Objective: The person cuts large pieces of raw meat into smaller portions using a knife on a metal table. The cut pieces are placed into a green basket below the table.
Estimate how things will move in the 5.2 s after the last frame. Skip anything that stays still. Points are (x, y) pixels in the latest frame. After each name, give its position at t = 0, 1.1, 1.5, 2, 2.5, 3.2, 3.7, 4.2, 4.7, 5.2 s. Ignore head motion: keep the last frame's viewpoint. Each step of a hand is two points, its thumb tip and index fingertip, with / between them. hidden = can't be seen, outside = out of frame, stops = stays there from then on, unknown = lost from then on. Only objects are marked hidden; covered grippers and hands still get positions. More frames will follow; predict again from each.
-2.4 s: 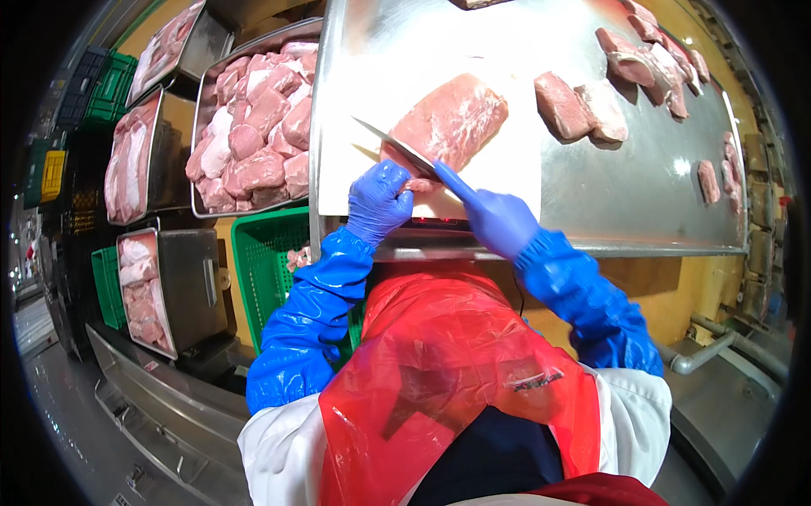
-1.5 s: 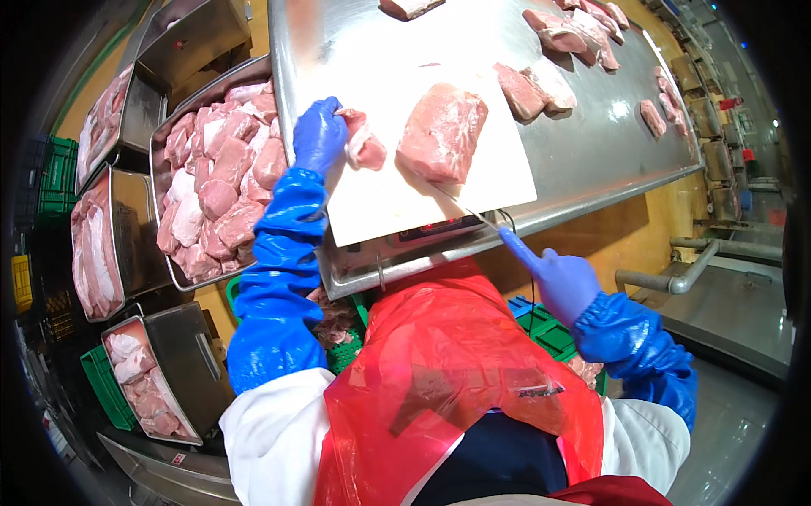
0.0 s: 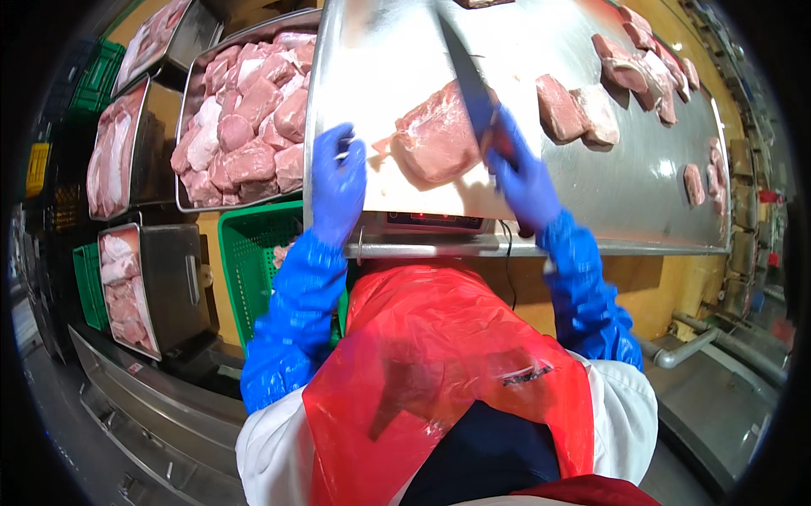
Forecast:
large kitchen knife: (474, 91) (426, 156) (444, 189) (467, 107) (472, 199) (474, 214) (553, 169) (519, 178) (357, 19) (626, 206)
large pink pork loin piece: (438, 134) (454, 127) (445, 108) (445, 123) (441, 116) (463, 122) (463, 122) (442, 125) (280, 45) hidden
oblong pork piece with fatty side: (559, 109) (559, 109) (559, 109) (559, 109) (559, 109) (559, 109) (559, 109) (559, 109) (559, 109) (576, 120)
thin pork trimming: hidden hidden (392, 131) (414, 166) (382, 146) (381, 90) (252, 213) hidden hidden hidden
left hand: (365, 145)/(361, 136) (415, 178)/(412, 169) (388, 159)/(385, 149) (422, 183)/(416, 177) (369, 157)/(363, 151) (369, 87)/(366, 79) (261, 212)/(259, 204) (460, 97)/(452, 84) (272, 65)/(261, 61) (553, 135)/(572, 119)
right hand: (489, 150)/(497, 107) (480, 223)/(461, 176) (494, 270)/(489, 210) (472, 159)/(486, 114) (535, 255)/(510, 205) (524, 291)/(503, 237) (551, 219)/(568, 174) (508, 191)/(503, 187) (348, 29)/(353, 39) (608, 217)/(600, 221)

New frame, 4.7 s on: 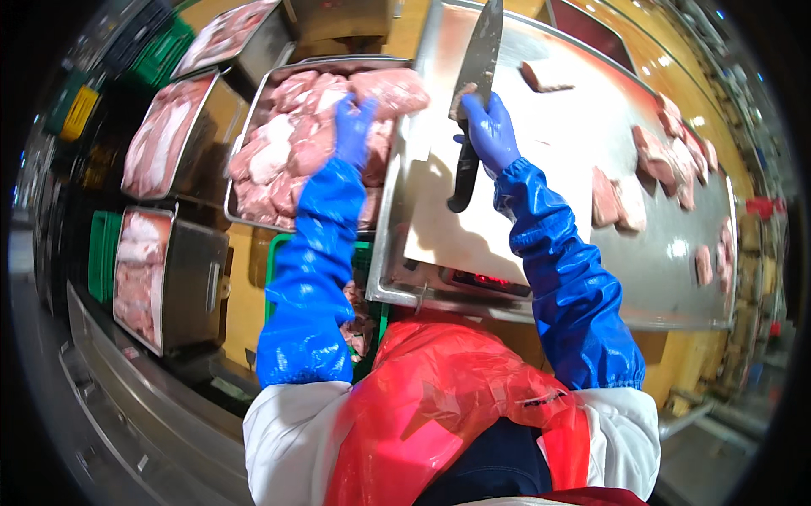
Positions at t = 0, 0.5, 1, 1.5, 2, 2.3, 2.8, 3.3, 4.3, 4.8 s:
large kitchen knife: (474, 95) (647, 286) (637, 288) (587, 180) (575, 214) (492, 207) (554, 218) (503, 248) (606, 268) (575, 183)
oblong pork piece with fatty side: (604, 199) (615, 209) (613, 227) (521, 218) (523, 206) (525, 199) (516, 199) (521, 202) (509, 202) (526, 209)
left hand: (379, 109)/(366, 100) (595, 221)/(612, 208) (620, 217)/(617, 210) (479, 224)/(505, 197) (489, 174)/(491, 167) (490, 242)/(491, 235) (479, 230)/(478, 223) (457, 209)/(457, 206) (540, 191)/(537, 178) (505, 224)/(482, 195)
right hand: (467, 103)/(463, 111) (632, 294)/(625, 298) (628, 296)/(623, 295) (583, 194)/(575, 195) (551, 242)/(545, 240) (520, 262)/(520, 222) (565, 296)/(571, 246) (524, 328)/(521, 272) (593, 292)/(617, 263) (567, 192)/(586, 172)

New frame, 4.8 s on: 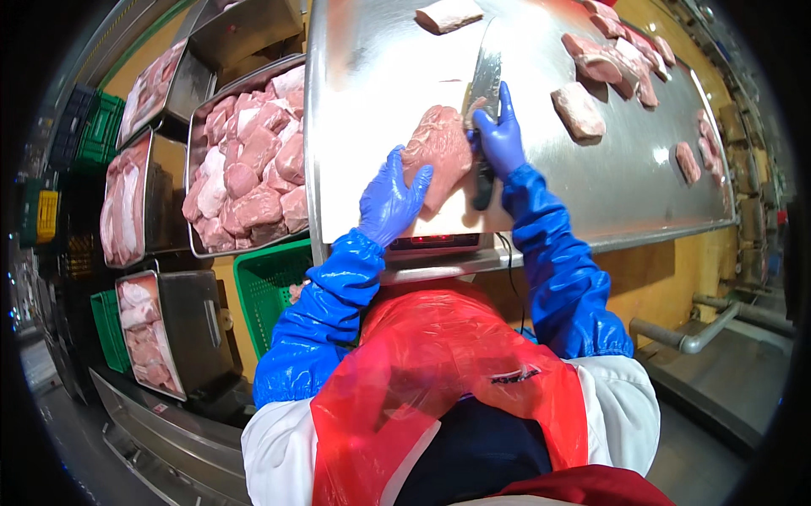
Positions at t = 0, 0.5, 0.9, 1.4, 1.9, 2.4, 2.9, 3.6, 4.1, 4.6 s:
large kitchen knife: (483, 108) (476, 103) (490, 103) (472, 116) (550, 154) (522, 169) (471, 167) (432, 180) (472, 128) (395, 127)
oblong pork piece with fatty side: (437, 154) (431, 115) (442, 143) (435, 139) (421, 169) (397, 198) (407, 190) (396, 197) stops
left hand: (416, 178)/(387, 157) (408, 158)/(413, 121) (420, 144)/(400, 120) (430, 158)/(417, 132) (412, 125)/(404, 120) (369, 157)/(360, 133) (422, 205)/(425, 183) (423, 209)/(424, 196) (381, 143)/(406, 123) (277, 283)/(279, 276)
right hand: (474, 120)/(494, 92) (464, 112)/(481, 85) (484, 119)/(512, 90) (459, 105)/(477, 71) (539, 163)/(558, 131) (516, 186)/(535, 148) (476, 212)/(484, 172) (449, 229)/(445, 184) (489, 161)/(466, 126) (422, 157)/(416, 136)

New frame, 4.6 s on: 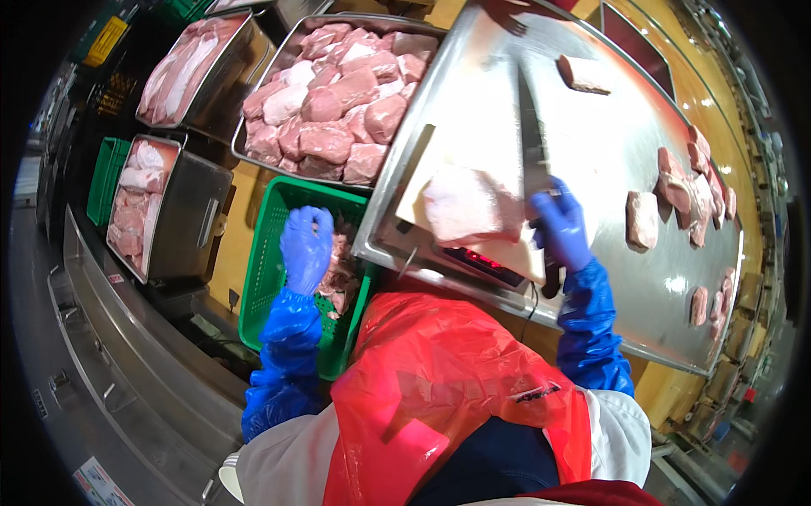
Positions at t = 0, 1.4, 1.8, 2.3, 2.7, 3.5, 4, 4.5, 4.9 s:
large kitchen knife: (536, 158) (534, 238) stops
broad pork piece with fat cap: (642, 219) (654, 229) (611, 236) (611, 236) (611, 236) (611, 236) (599, 253) (613, 251) (452, 143)
rectangular white fatty pork piece: (584, 75) (584, 75) (584, 75) (593, 75) (596, 83) (629, 202) (620, 207) stops
red and white pork piece: (563, 149) (563, 149) (567, 177) (590, 229) stops
rounded pork chunk with white rind: (675, 192) (675, 192) (675, 192) (640, 237) (619, 295) stops
lean red pork chunk: (667, 163) (667, 163) (667, 163) (667, 163) (667, 171) (648, 231) (641, 244) stops
left hand: (329, 221)/(332, 215) (576, 135)/(567, 118) (562, 163)/(548, 148) (578, 94)/(580, 71) (582, 102)/(577, 72) (602, 204)/(617, 189) (622, 231)/(632, 216) (456, 228)/(479, 206) (447, 137)/(469, 144)
right hand: (536, 196)/(536, 173) (659, 213)/(660, 203) (640, 199)/(643, 189) (649, 194)/(654, 185) (655, 170)/(670, 164) (640, 254)/(642, 247) (598, 274)/(630, 261) (611, 242)/(626, 229) (560, 225)/(571, 181)

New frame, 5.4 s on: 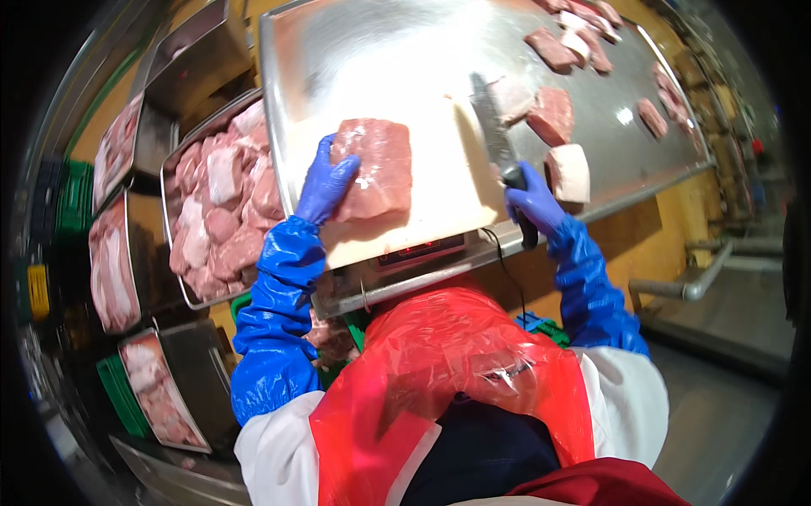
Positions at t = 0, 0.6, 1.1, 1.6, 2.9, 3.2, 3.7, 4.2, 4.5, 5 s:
large kitchen knife: (502, 154) (446, 129) (392, 152) (453, 193) (430, 200) (423, 175) (455, 206) (414, 220) (352, 143) (440, 224)
broad pork piece with fat cap: (373, 170) (409, 155) (390, 145) (388, 146) (363, 144) (392, 160) (386, 157) (387, 154) (382, 152) (391, 154)
thin red pork slice: hidden hidden hidden hidden (349, 193) (389, 205) (357, 212) (358, 202) (367, 212) (355, 198)
left hand: (350, 166)/(335, 142) (385, 143)/(370, 121) (399, 204)/(389, 194) (390, 199)/(388, 193) (356, 218)/(350, 211) (400, 238)/(397, 231) (353, 237)/(350, 234) (341, 219)/(337, 215) (363, 222)/(356, 202) (348, 215)/(342, 200)
right hand: (500, 197)/(496, 181) (441, 143)/(443, 129) (425, 184)/(422, 174) (502, 199)/(466, 177) (476, 242)/(464, 189) (472, 221)/(454, 174) (531, 218)/(486, 195) (480, 260)/(433, 213) (389, 190)/(372, 132) (509, 267)/(469, 226)

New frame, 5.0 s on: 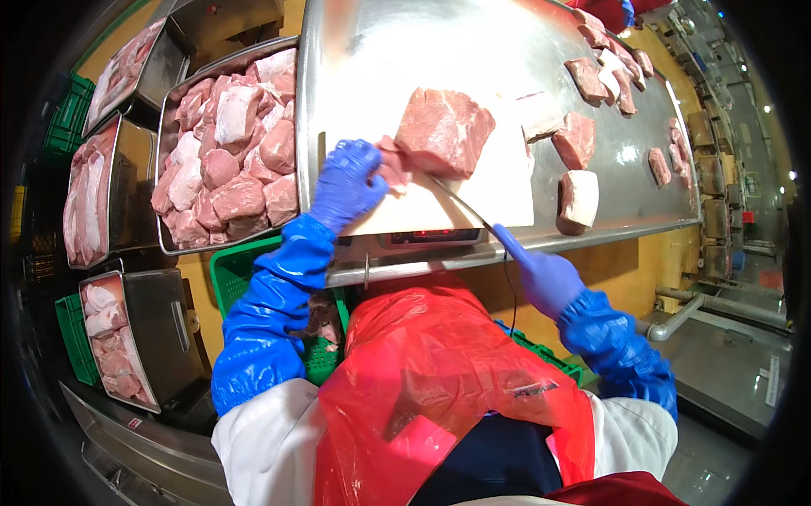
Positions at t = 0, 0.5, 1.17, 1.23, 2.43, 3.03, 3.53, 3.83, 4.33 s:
large kitchen knife: (471, 213) (543, 194) (537, 188) (530, 179) (534, 173) (485, 231) (451, 220) (436, 130) (502, 138)
broad pork piece with fat cap: (445, 132) (446, 132) (410, 133) (416, 147) (454, 156) stops
thin red pork slice: (392, 164) (220, 230) hidden hidden hidden hidden hidden hidden hidden
thin red pork slice: hidden hidden hidden hidden hidden (402, 181) (411, 181) (283, 232) hidden
left hand: (379, 179)/(377, 164) (254, 224)/(233, 207) (404, 120)/(399, 94) (397, 128)/(389, 119) (420, 200)/(424, 186) (384, 180)/(380, 162) (391, 172)/(387, 170) (299, 252)/(291, 252) (421, 136)/(417, 121)
right hand: (524, 270)/(499, 222) (547, 239)/(556, 200) (534, 224)/(547, 189) (526, 206)/(540, 172) (539, 239)/(546, 189) (535, 287)/(517, 240) (483, 273)/(462, 214) (466, 188)/(463, 135) (500, 175)/(502, 147)

